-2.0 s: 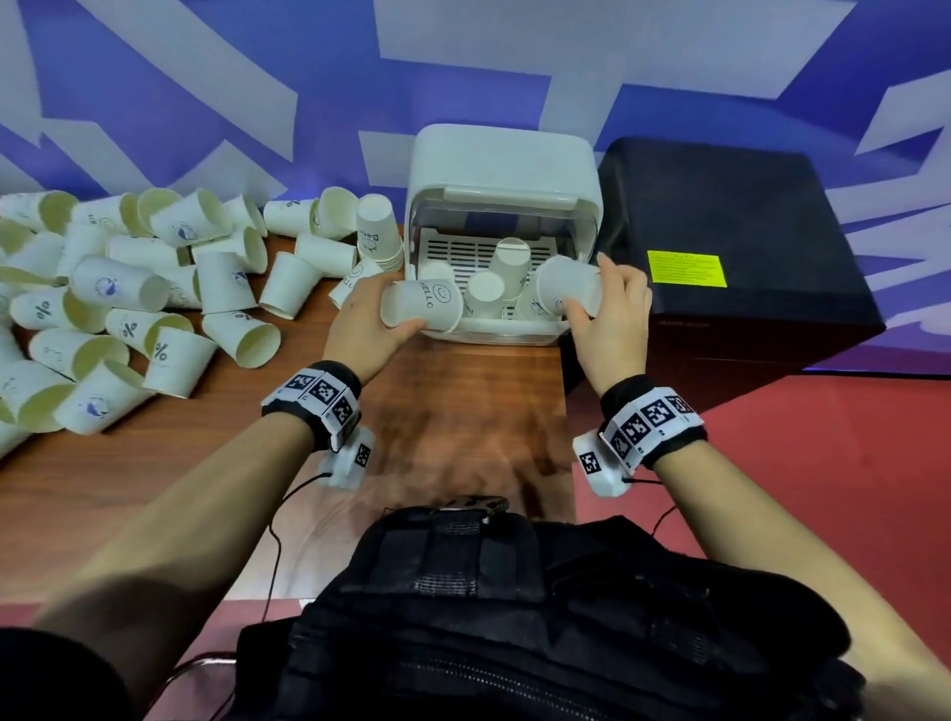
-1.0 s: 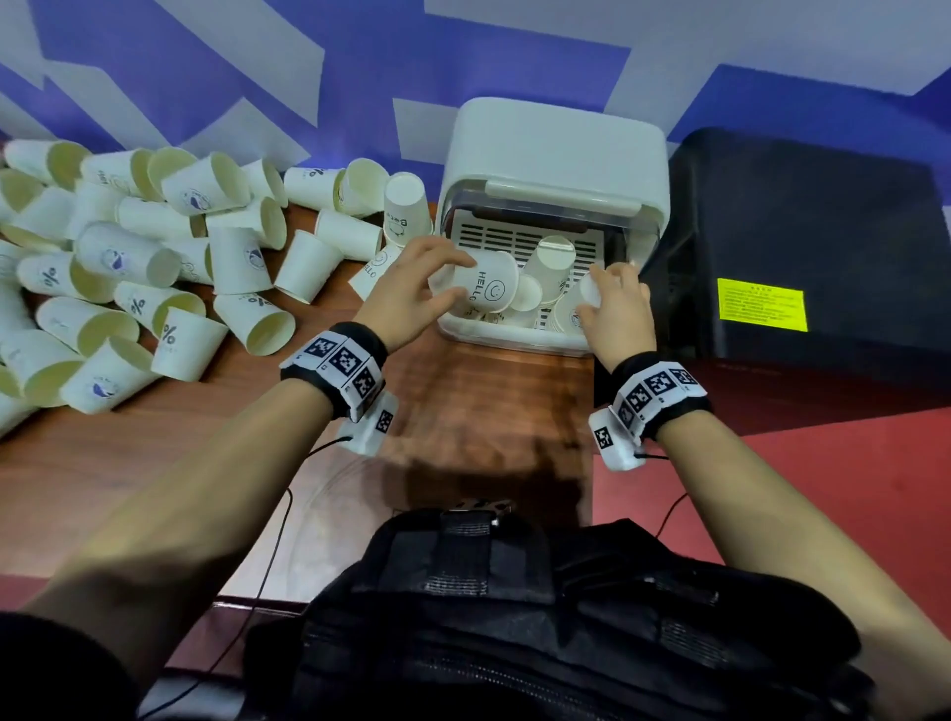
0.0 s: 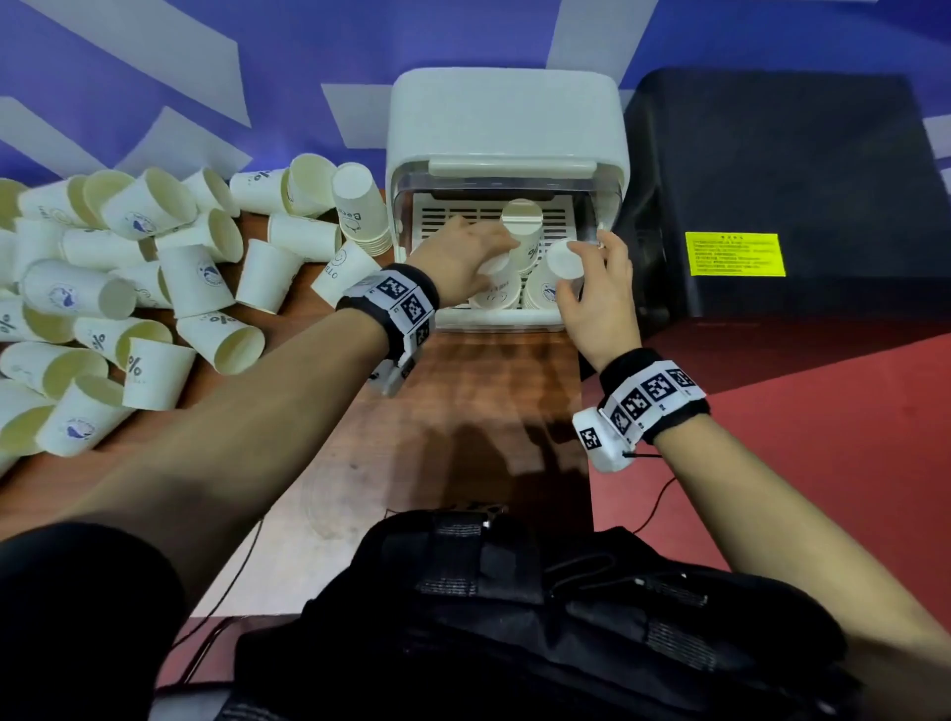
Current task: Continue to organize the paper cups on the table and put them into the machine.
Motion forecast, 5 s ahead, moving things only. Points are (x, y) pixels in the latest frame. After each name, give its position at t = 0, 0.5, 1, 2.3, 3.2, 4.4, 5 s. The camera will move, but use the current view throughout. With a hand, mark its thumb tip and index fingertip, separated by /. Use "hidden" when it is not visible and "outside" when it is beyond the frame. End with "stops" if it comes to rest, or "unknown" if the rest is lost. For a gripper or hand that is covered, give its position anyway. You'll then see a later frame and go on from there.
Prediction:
HELLO smiley paper cup: (21, 421) (21, 421) (21, 421) (21, 421) (28, 411) (161, 355) (356, 317)
paper cup with blue logo: (83, 415) (83, 415) (83, 415) (83, 415) (100, 444) (288, 379) (487, 331)
left hand: (489, 278)/(512, 240) (501, 287)/(523, 249) (437, 366)/(451, 315) outside outside (119, 357)/(105, 309) (341, 323)/(336, 292)
right hand: (568, 283)/(572, 251) (564, 289)/(573, 248) (555, 367)/(567, 320) (55, 439)/(50, 402) (87, 464)/(82, 427) (267, 366)/(315, 341) (476, 336)/(514, 307)

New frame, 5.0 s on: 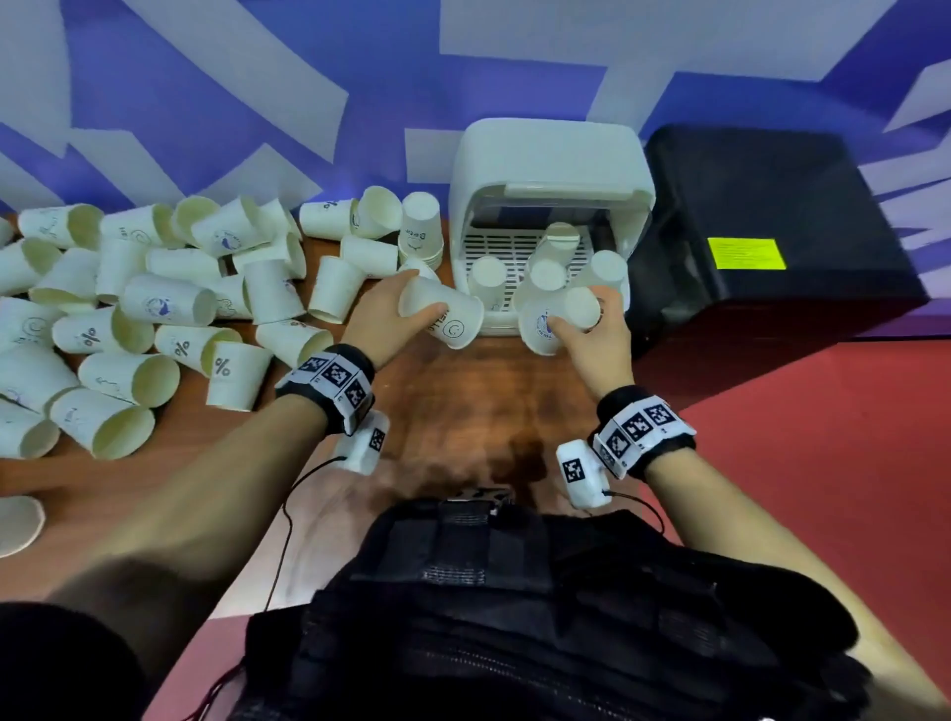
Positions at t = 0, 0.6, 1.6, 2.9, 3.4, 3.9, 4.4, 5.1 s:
HELLO smiley paper cup: (443, 311) (501, 279) (542, 272) (535, 283) stops
paper cup with blue logo: (557, 318) (617, 264) (596, 278) stops
paper cup with blue logo: (15, 525) (15, 525) (15, 525) (15, 525) (15, 525) (15, 525) (50, 505) (92, 489)
HELLO smiley paper cup: (104, 422) (104, 422) (104, 422) (104, 422) (104, 422) (104, 422) (68, 436) (74, 452)
left hand: (448, 307)/(428, 289) (510, 276)/(477, 238) (546, 280)/(531, 240) (486, 335)/(483, 304) (346, 369)/(349, 339) (76, 411)/(83, 378) outside outside
right hand: (552, 320)/(581, 296) (610, 274)/(635, 239) (618, 306)/(633, 273) (571, 333)/(574, 305) (433, 345)/(434, 309) (175, 390)/(179, 353) (34, 448)/(49, 407) (54, 485)/(64, 407)

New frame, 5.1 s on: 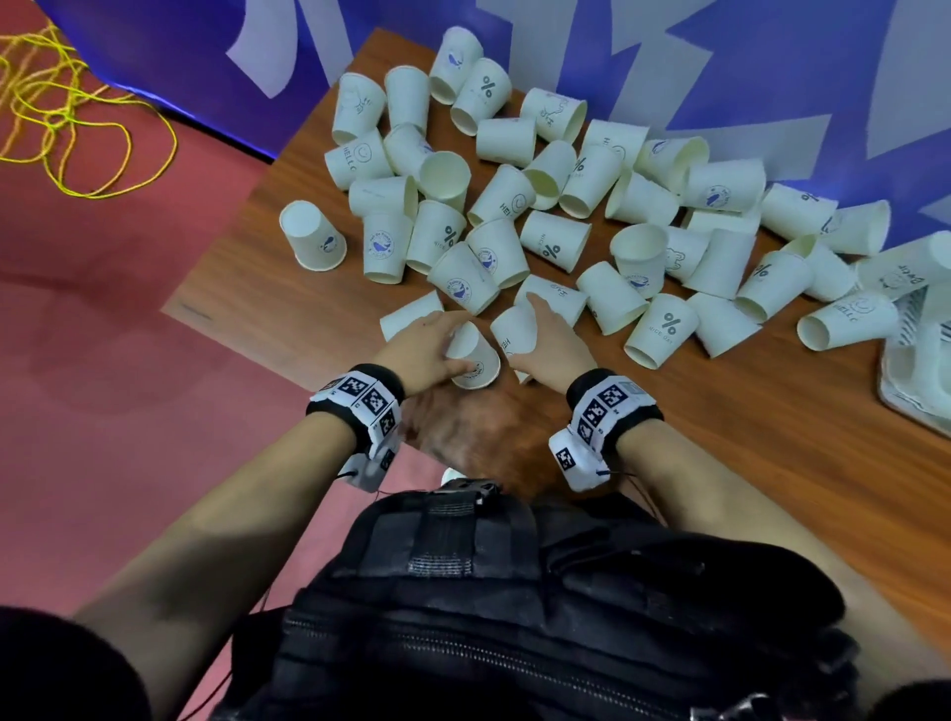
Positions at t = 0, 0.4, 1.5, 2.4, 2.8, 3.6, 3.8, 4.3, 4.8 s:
paper cup with blue logo: (473, 355) (521, 325) (770, 324) (911, 361) (922, 359) outside outside outside outside
HELLO smiley paper cup: (516, 332) (600, 315) (852, 397) outside outside outside stops
paper cup with blue logo: (412, 317) (463, 381) (587, 428) (587, 428) hidden hidden hidden hidden hidden
left hand: (473, 363)/(466, 313) (525, 333)/(519, 280) (802, 328)/(806, 273) outside/(948, 324) outside outside outside outside outside
right hand: (510, 356)/(532, 292) (580, 336)/(625, 273) (847, 392)/(905, 382) outside outside outside outside outside outside

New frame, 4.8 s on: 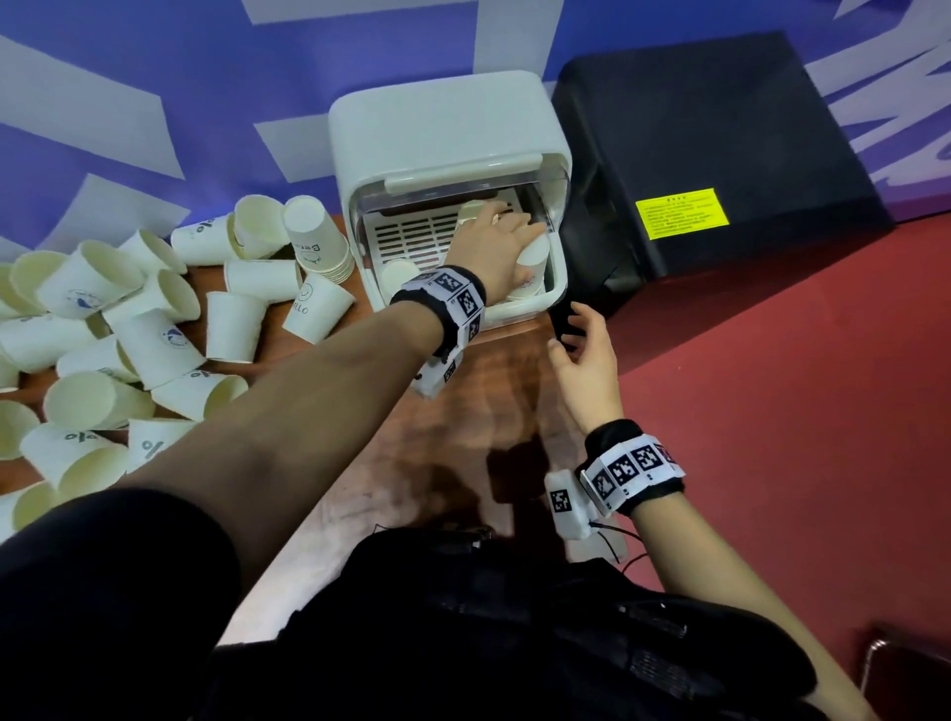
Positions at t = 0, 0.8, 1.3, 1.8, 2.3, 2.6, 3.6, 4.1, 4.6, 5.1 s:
paper cup with bear drawing: (21, 510) (21, 510) (21, 510) (26, 505) (60, 530) (17, 526) (272, 401) (386, 317) (401, 278) (416, 267)
paper cup with blue logo: hidden hidden (145, 533) (165, 541) (191, 507) (206, 479) (434, 414) (535, 348) (551, 244) (518, 256)
left hand: (531, 270)/(539, 224) (182, 508)/(191, 466) (56, 600)/(50, 549) outside (22, 579)/(11, 523) outside (236, 399)/(224, 368) (375, 316)/(347, 279) (408, 282)/(390, 235) (434, 275)/(404, 241)
right hand: (554, 342)/(569, 306) (326, 419)/(327, 388) (139, 533)/(138, 496) (125, 583)/(99, 545) (103, 544)/(155, 466) (122, 505)/(183, 456) (410, 422)/(445, 399) (532, 356)/(557, 330) (544, 255)/(577, 212) (513, 259)/(528, 218)

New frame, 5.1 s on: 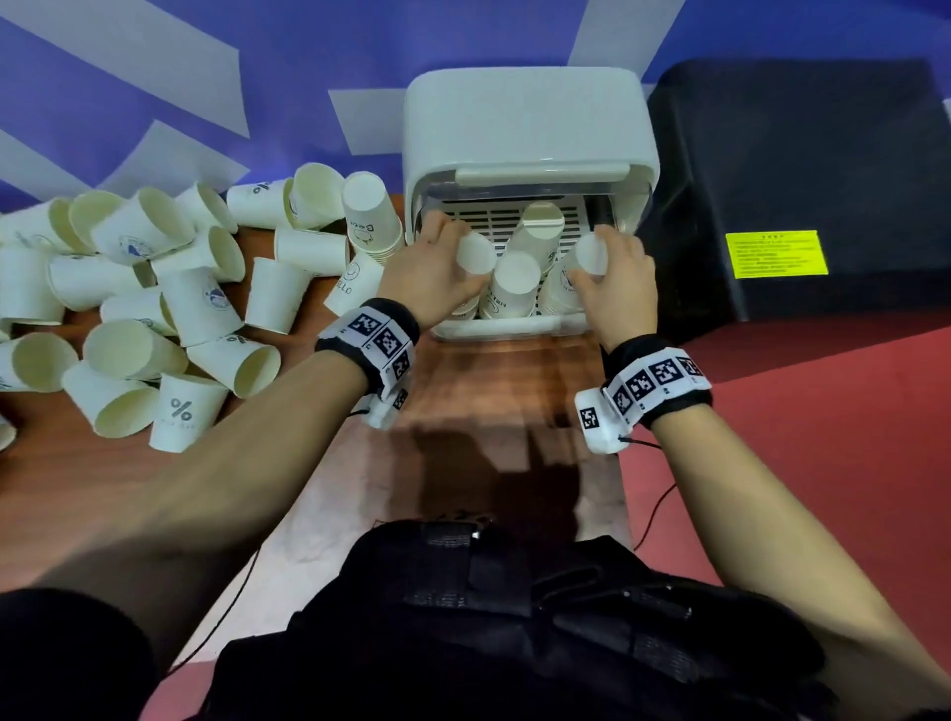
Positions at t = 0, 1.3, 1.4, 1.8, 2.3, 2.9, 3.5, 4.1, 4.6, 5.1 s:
paper cup with bear drawing: (470, 265) (459, 286) stops
paper cup with blue logo: (578, 268) (585, 239) (589, 236) (604, 225) stops
paper cup with blue logo: outside outside outside outside outside outside outside outside outside (76, 419)
paper cup with percent sign: (110, 398) (110, 398) (110, 398) (110, 398) (110, 398) (110, 398) (92, 405) (78, 427) (81, 421) (221, 422)
left hand: (488, 277)/(462, 235) (470, 299)/(447, 264) (465, 304)/(448, 260) (418, 364)/(419, 324) (262, 417)/(271, 382) outside outside outside outside (57, 442)/(40, 381)
right hand: (574, 272)/(598, 231) (574, 265)/(607, 194) (576, 282)/(612, 207) (558, 369)/(587, 319) (405, 430)/(431, 378) (100, 453)/(119, 401) (75, 430)/(89, 379) (50, 456)/(40, 371) (19, 432)/(75, 386) (169, 427)/(225, 379)

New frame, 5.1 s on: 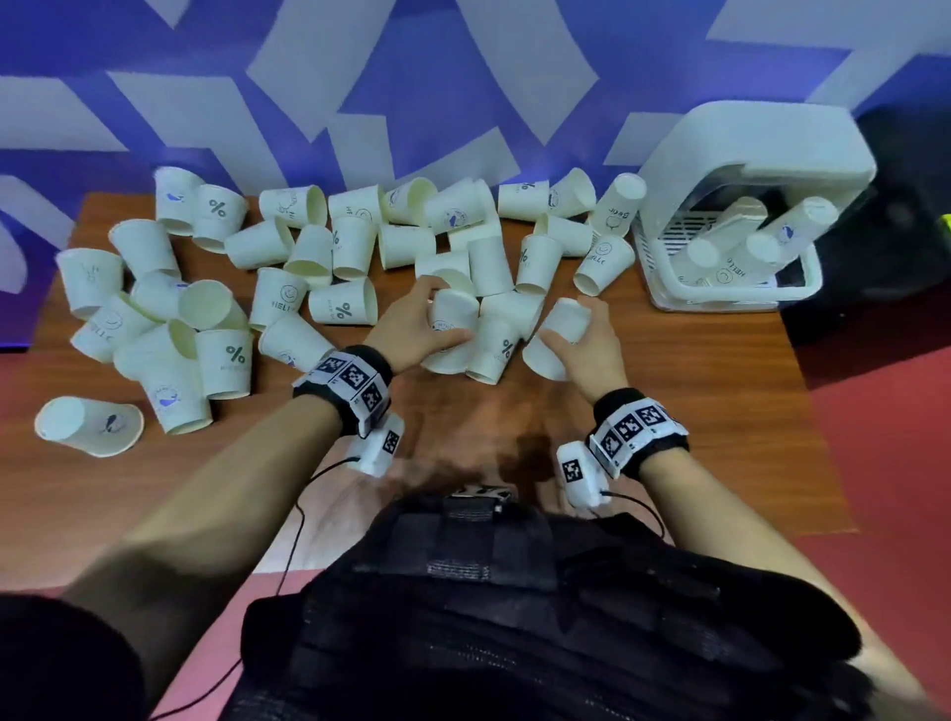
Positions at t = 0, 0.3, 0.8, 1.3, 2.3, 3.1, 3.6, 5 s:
paper cup with blue logo: (450, 330) (525, 313) (633, 292) (658, 249) (650, 261) (646, 267) (657, 262) (818, 219)
paper cup with percent sign: (557, 339) (644, 329) (762, 287) (795, 218) (801, 210) (781, 204) (753, 217) (774, 205)
left hand: (473, 334)/(449, 293) (556, 309)/(531, 275) (662, 278)/(635, 253) (690, 231)/(659, 211) (679, 242)/(651, 219) (675, 250)/(648, 231) (690, 244)/(662, 225) (808, 239)/(833, 199)
right hand: (544, 331)/(576, 301) (636, 307)/(663, 297) (762, 289)/(796, 273) (791, 232)/(824, 211) (793, 236)/(831, 211) (779, 210)/(786, 199) (762, 216)/(748, 232) (864, 281)/(854, 267)

